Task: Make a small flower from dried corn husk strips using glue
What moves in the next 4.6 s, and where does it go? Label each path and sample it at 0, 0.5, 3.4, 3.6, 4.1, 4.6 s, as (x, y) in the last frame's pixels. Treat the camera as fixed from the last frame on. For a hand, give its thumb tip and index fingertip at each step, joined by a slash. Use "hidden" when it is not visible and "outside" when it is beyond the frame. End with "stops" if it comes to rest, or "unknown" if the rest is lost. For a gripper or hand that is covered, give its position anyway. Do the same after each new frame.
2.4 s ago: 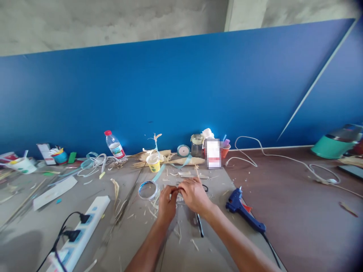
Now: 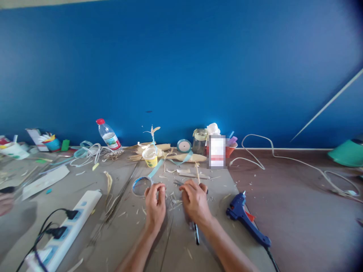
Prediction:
dried corn husk strip: (109, 181) (109, 181) (118, 161) (158, 154) (183, 166) (180, 179)
left hand: (163, 188)/(165, 188) (155, 186)/(156, 182) unknown
right hand: (186, 190)/(180, 191) (197, 181)/(194, 180) (115, 160)/(112, 163) (156, 152)/(155, 152) (185, 161)/(184, 163) (183, 166)/(180, 165)

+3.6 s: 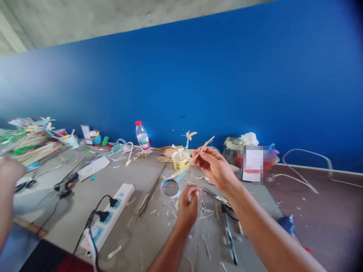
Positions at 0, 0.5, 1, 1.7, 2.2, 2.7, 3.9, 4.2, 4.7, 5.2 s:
dried corn husk strip: (196, 156) (219, 173) (218, 186) (219, 189) (223, 190) (228, 197) (218, 184) (223, 184) (223, 185) (215, 190)
left hand: (197, 192)/(201, 193) (183, 183)/(186, 178) (210, 197)/(212, 195) (213, 201)/(211, 206) (216, 203)/(212, 207) (221, 213)/(216, 213) (216, 203)/(211, 203) (218, 206)/(213, 205) (217, 205)/(211, 208) (213, 199)/(211, 201)
right hand: (199, 153)/(197, 154) (222, 168)/(220, 169) (221, 172)/(217, 170) (211, 193)/(214, 198) (219, 189)/(219, 196) (228, 185)/(230, 192) (217, 192)/(218, 196) (221, 189)/(224, 198) (221, 189)/(224, 196) (215, 195)/(218, 201)

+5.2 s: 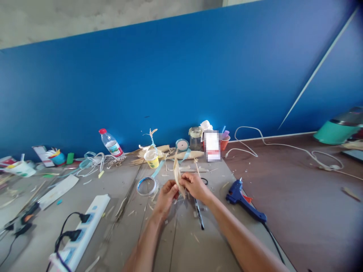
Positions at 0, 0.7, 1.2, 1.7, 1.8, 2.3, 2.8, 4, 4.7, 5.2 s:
dried corn husk strip: (178, 178) (166, 177) (167, 179) (166, 179) (166, 179) (157, 177) (156, 179) (191, 184) (193, 183) (194, 182)
black-handled scissors: (199, 181) (199, 181) (193, 183) (199, 175) (204, 173) (191, 192) (186, 194) (196, 180) (201, 174) (202, 174)
left hand: (178, 185)/(179, 187) (172, 182)/(171, 185) (171, 182)/(171, 185) (170, 181)/(170, 184) (170, 181)/(169, 184) (166, 180)/(166, 181) (165, 179)/(165, 182) (193, 193)/(191, 192) (194, 200)/(190, 198) (193, 198)/(190, 199)
right hand: (180, 181)/(183, 186) (200, 184)/(196, 181) (201, 186)/(199, 184) (208, 177)/(205, 176) (210, 174)/(206, 172) (189, 193)/(187, 190) (186, 200)/(184, 197) (191, 185)/(195, 179) (196, 181)/(200, 175) (198, 180)/(202, 174)

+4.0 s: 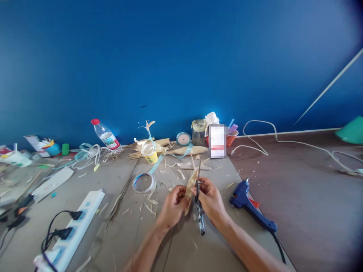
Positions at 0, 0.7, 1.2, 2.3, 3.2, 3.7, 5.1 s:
dried corn husk strip: (191, 186) (194, 185) (195, 184) (173, 165) (180, 169) (180, 170) (167, 169)
black-handled scissors: (198, 184) (203, 178) (205, 178) (188, 201) (183, 201) stops
left hand: (192, 197)/(191, 194) (193, 205)/(189, 201) (193, 202)/(189, 202) (169, 185)/(167, 188) (176, 187)/(173, 191) stops
right hand: (190, 188)/(196, 180) (197, 183)/(202, 175) (199, 181)/(204, 174) (191, 208)/(187, 198) (188, 206)/(184, 197) stops

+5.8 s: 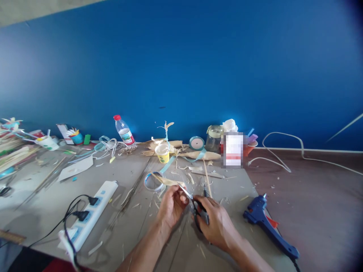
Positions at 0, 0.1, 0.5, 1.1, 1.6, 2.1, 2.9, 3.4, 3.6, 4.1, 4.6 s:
dried corn husk strip: (167, 181) (165, 182) (166, 185) (166, 185) (178, 188) (188, 182) (183, 169) stops
black-handled scissors: (193, 199) (194, 199) (197, 199) (199, 201) (210, 193) (208, 192) (198, 198) (195, 200) stops
left hand: (180, 186)/(182, 188) (181, 186)/(181, 188) (186, 189)/(186, 190) (184, 186)/(185, 188) (194, 198)/(195, 200) (203, 199)/(204, 198) (188, 188)/(187, 192) (188, 188)/(187, 193) (188, 188)/(187, 193) stops
right hand: (200, 215)/(192, 200) (200, 214)/(193, 199) (199, 210)/(195, 197) (198, 205)/(195, 198) (203, 200)/(205, 188) (202, 196)/(206, 188) (199, 211)/(197, 200) (200, 213)/(194, 203) stops

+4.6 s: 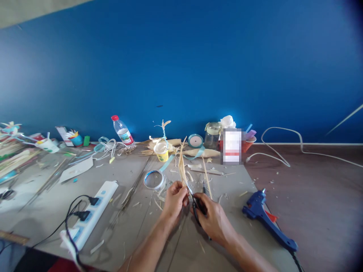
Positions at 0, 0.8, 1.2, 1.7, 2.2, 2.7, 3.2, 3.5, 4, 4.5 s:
dried corn husk strip: (182, 166) (182, 167) (183, 169) (188, 169) (188, 171) (189, 169) (191, 172) (193, 174) (197, 182) (192, 190)
left hand: (189, 187)/(185, 192) (189, 188)/(186, 193) (191, 189)/(186, 193) (194, 192)/(190, 195) (191, 190)/(189, 194) (189, 189)/(188, 193) (185, 186)/(185, 189) (181, 184)/(182, 187) (177, 180)/(176, 181) (171, 178)/(170, 174)

